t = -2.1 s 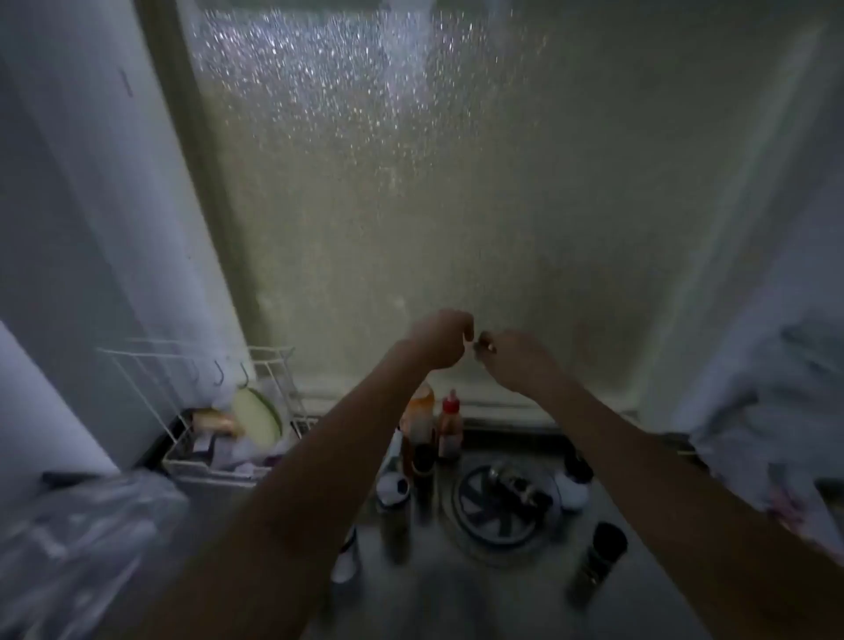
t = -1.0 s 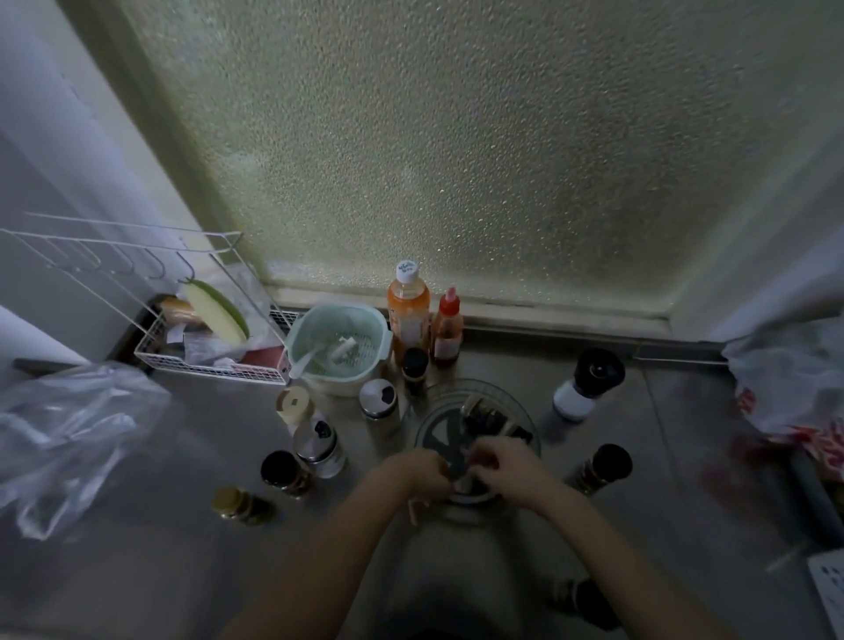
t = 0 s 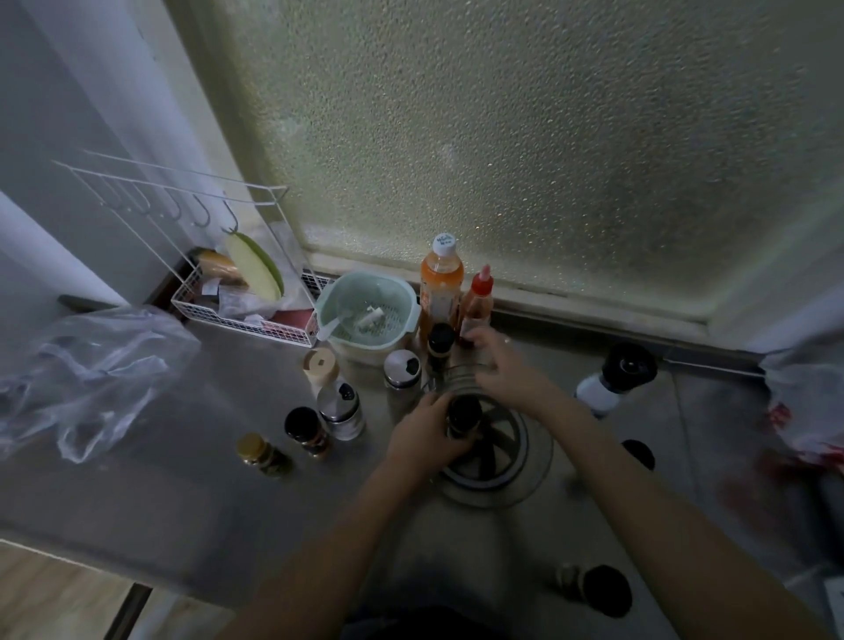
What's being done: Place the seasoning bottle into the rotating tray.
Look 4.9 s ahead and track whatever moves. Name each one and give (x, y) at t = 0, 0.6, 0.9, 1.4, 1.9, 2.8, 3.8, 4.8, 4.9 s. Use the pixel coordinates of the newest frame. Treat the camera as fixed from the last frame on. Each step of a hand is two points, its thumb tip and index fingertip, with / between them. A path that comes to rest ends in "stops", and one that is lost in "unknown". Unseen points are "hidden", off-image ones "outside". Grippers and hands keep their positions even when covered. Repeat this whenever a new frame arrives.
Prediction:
black-capped labeled spice jar: (462, 418) (451, 410) (464, 448) stops
black-capped dark spice jar: (439, 346) (474, 345) (479, 411) (486, 415) (493, 420) stops
silver-lidded shaker of dark seasoning: (402, 376) (402, 376) (402, 376) (399, 374) (448, 346) (514, 376) (501, 372) stops
silver-lidded shaker of white seasoning: (340, 410) (340, 410) (340, 410) (366, 397) (394, 382) (431, 405) (434, 428) stops
black-topped salt grinder: (617, 379) (617, 379) (617, 379) (617, 379) (617, 379) (617, 379) (617, 379) (548, 410) (540, 414)
black-capped jar of reddish spice: (307, 431) (307, 431) (307, 431) (307, 431) (307, 431) (307, 431) (307, 431) (359, 402) (377, 388)
left hand: (476, 436)/(463, 395) (465, 428)/(456, 394) (431, 421)/(432, 399) (354, 410)/(337, 382) (411, 399)/(388, 358) (437, 421)/(448, 375) (421, 435)/(448, 398) (364, 410)/(364, 396) (383, 394)/(380, 375)
right hand: (469, 378)/(458, 338) (469, 354)/(471, 340) (466, 405)/(468, 398) (386, 394)/(385, 355) (432, 350)/(438, 308) (512, 389)/(504, 354) (531, 376)/(535, 350) (540, 411)/(536, 367) (533, 419)/(526, 372)

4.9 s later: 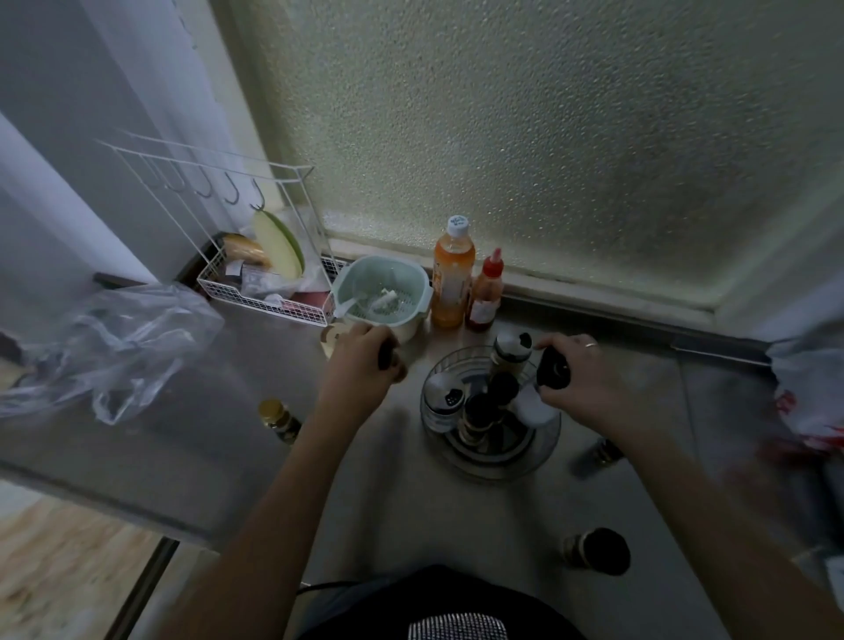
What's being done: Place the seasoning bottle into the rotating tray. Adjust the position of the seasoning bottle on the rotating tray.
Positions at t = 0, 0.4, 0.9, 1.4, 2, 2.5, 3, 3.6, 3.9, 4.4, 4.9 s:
black-capped jar of reddish spice: (390, 358) (464, 346) (480, 355) stops
black-capped spice jar: (605, 454) (605, 454) (613, 434) (533, 424) (519, 411) stops
black-capped spice jar: (596, 550) (596, 550) (596, 550) (596, 550) (571, 552) (561, 428) (550, 419) stops
small yellow-capped spice bottle: (280, 421) (280, 421) (280, 421) (280, 421) (323, 399) (362, 378) (447, 355) (450, 363) stops
beige-capped white shaker: (332, 340) (332, 340) (332, 340) (332, 340) (332, 340) (332, 340) (332, 340) (346, 346) (352, 349) (384, 361) (401, 364)
red-capped chili sauce bottle: (485, 292) (485, 292) (485, 292) (485, 292) (485, 292) (485, 292) (485, 292) (485, 292) (485, 292) (479, 304) (548, 307)
left hand: (396, 364)/(393, 346) (464, 359)/(464, 338) (489, 370)/(488, 337) (431, 367)/(446, 352) (326, 400)/(298, 366) (370, 371)/(363, 364) (457, 370)/(456, 354) (376, 336)/(366, 313) (359, 355)/(339, 326) (396, 364)/(379, 341) (420, 371)/(404, 337)
right hand: (538, 390)/(532, 345) (534, 393)/(538, 343) (605, 442)/(599, 406) (524, 438)/(525, 412) (566, 561)/(566, 495) (543, 431)/(556, 409) (544, 429)/(553, 399) (549, 342)/(543, 316) (494, 278)/(503, 228) (488, 294)/(487, 284) (578, 280)/(613, 250)

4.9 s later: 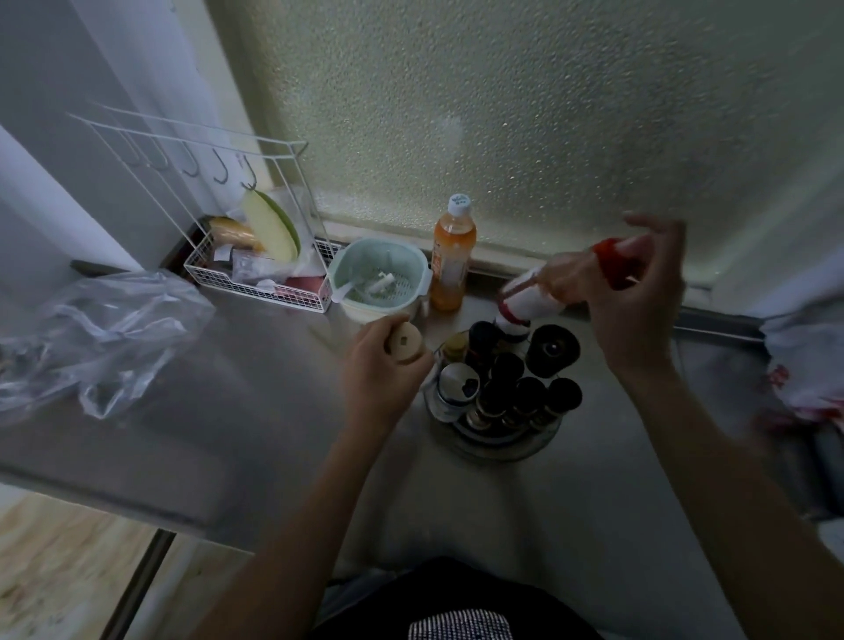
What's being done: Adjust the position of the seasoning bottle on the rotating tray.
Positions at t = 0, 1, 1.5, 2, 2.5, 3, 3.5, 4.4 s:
silver-lidded shaker of white seasoning: (455, 391) (455, 391) (455, 391) (455, 391) (455, 391) (447, 379) (433, 371) (428, 301)
black-topped salt grinder: (550, 352) (550, 352) (550, 352) (550, 352) (550, 352) (558, 348) (563, 334) (563, 334)
beige-capped white shaker: (406, 347) (490, 434) (471, 415) stops
red-capped chili sauce bottle: (561, 284) (540, 421) (521, 420) stops
left hand: (427, 353)/(408, 319) (503, 426)/(518, 381) (428, 397)/(411, 379) (445, 413)/(439, 401) (453, 408)/(428, 361) (460, 403)/(444, 362) (452, 393)/(439, 361) (453, 316)/(430, 285)
right hand: (590, 255)/(627, 223) (532, 415)/(540, 378) (584, 422)/(586, 411) (538, 433)/(554, 433) (568, 386)/(583, 335) (541, 393)/(580, 331) (511, 317)/(499, 293) (502, 313)/(495, 300)

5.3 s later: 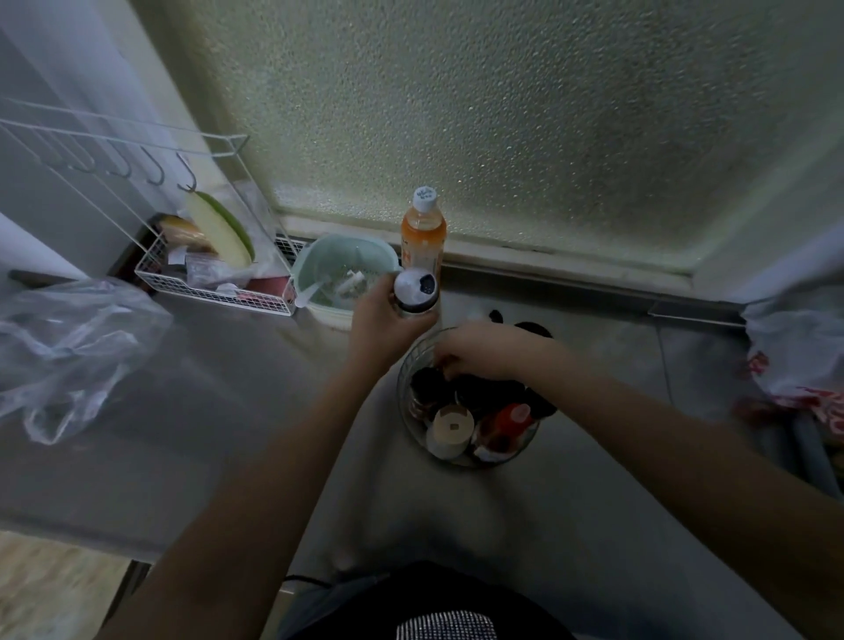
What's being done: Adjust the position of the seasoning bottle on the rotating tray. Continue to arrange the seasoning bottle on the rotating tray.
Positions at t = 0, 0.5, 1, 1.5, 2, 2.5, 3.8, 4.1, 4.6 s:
silver-lidded shaker of white seasoning: (415, 294) (456, 315) (469, 321) (450, 344) stops
black-topped salt grinder: (531, 338) (528, 349) (525, 366) stops
black-capped jar of reddish spice: (427, 392) (427, 392) (427, 392) (427, 392) (427, 392) (427, 392) (424, 413) (427, 413) hidden
small yellow-capped spice bottle: (436, 365) (436, 365) (436, 365) (436, 365) (436, 365) (436, 365) (436, 365) (435, 381) (434, 408)
beige-capped white shaker: (450, 431) (450, 431) (450, 431) (450, 431) (450, 431) (450, 431) (454, 446) (476, 382) (408, 368)
left hand: (435, 311)/(417, 289) (465, 341)/(455, 304) (456, 348)/(461, 295) (400, 377)/(394, 369) (397, 381)/(404, 366) (403, 394)/(400, 367) (434, 440)/(423, 377) (443, 434)/(426, 375) (438, 431)/(440, 387)
right hand: (446, 368)/(441, 366) (557, 363)/(518, 319) (563, 371)/(546, 337) (541, 421)/(539, 394) (539, 422)/(538, 406) (559, 410)/(549, 395) (459, 429)/(454, 406) (471, 393)/(479, 348) (412, 359)/(399, 336)

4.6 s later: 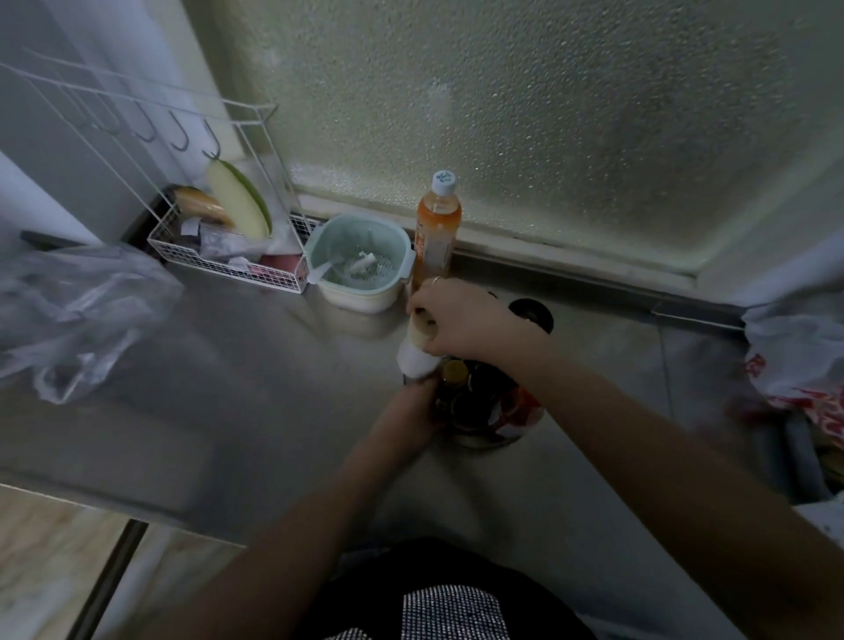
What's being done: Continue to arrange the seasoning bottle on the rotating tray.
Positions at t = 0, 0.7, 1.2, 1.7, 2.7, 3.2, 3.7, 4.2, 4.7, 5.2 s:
black-capped jar of reddish spice: hidden hidden hidden hidden (432, 374) (408, 357) (376, 355) (397, 369) (454, 381) (464, 398)
black-capped spice jar: (541, 399) (541, 399) (541, 399) (541, 399) (541, 399) (541, 399) (541, 399) (541, 399) (541, 399) (525, 407)
small yellow-capped spice bottle: (454, 376) (453, 398) (452, 400) (444, 389) (408, 365) (383, 355) (348, 353) (367, 360) (414, 374) (424, 390)
beige-capped white shaker: (421, 346) (421, 355) (423, 354) (425, 349) (445, 333) (445, 333) (454, 327) (466, 320) (467, 330) (467, 330)
red-capped chili sauce bottle: (517, 412) (517, 412) (517, 412) (517, 412) (517, 412) (493, 418) (423, 335) (433, 349) stops
left hand: (443, 411)/(448, 369) (450, 424)/(447, 364) (466, 431)/(453, 367) (469, 428)/(447, 365) (454, 400)/(444, 364) (435, 383)/(414, 355) (396, 380)/(371, 366) (417, 386)/(388, 365) (457, 408)/(430, 374) (439, 402)/(423, 381)
right hand: (426, 336)/(413, 314) (425, 332)/(404, 325) (424, 326)/(406, 318) (438, 320)/(416, 311) (496, 332)/(511, 345) (477, 409)/(474, 391) (407, 312)/(423, 309) (460, 333)/(462, 312) (436, 399)/(440, 372) (467, 404)/(462, 364)

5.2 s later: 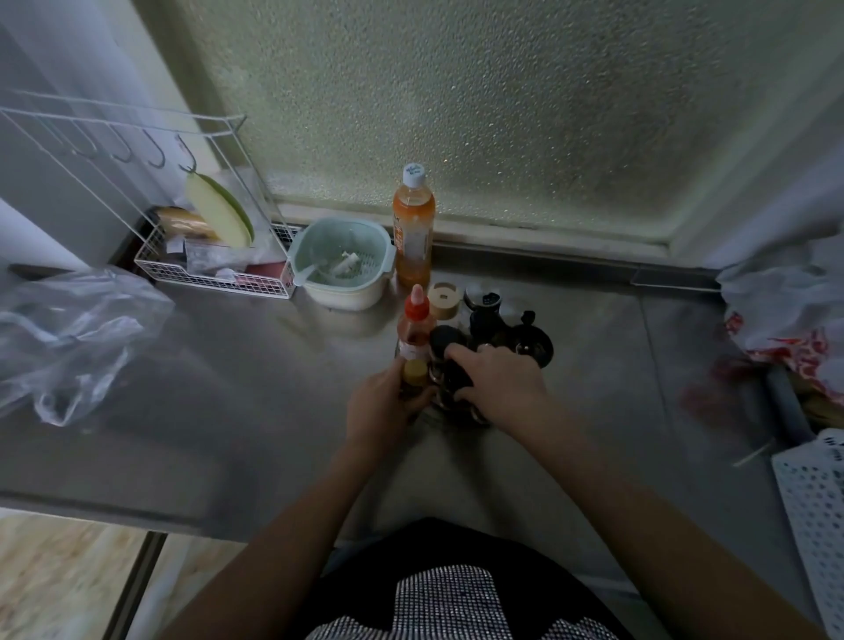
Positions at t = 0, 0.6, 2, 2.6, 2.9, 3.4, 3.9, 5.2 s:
clear round rotating tray: (464, 367) (464, 367) (464, 367) (464, 367) (464, 367) (464, 367) (465, 368) (482, 311)
black-capped jar of reddish spice: (455, 380) (435, 358) stops
black-capped spice jar: (501, 381) (496, 385) (460, 379) stops
small yellow-capped spice bottle: (415, 376) (443, 387) (439, 405) (446, 411) (512, 395) (492, 401) stops
left hand: (429, 385)/(413, 367) (464, 401)/(457, 380) (448, 423)/(435, 394) (452, 425)/(447, 390) (451, 445)/(447, 382) (452, 433)/(447, 396) (449, 438)/(446, 391) (444, 326)/(451, 299)
right hand: (457, 383)/(448, 345) (480, 397)/(489, 365) (460, 396)/(469, 394) (433, 425)/(447, 411) (495, 395)/(516, 399) (531, 378)/(542, 377) (502, 380)/(527, 352) (519, 327)/(528, 317)

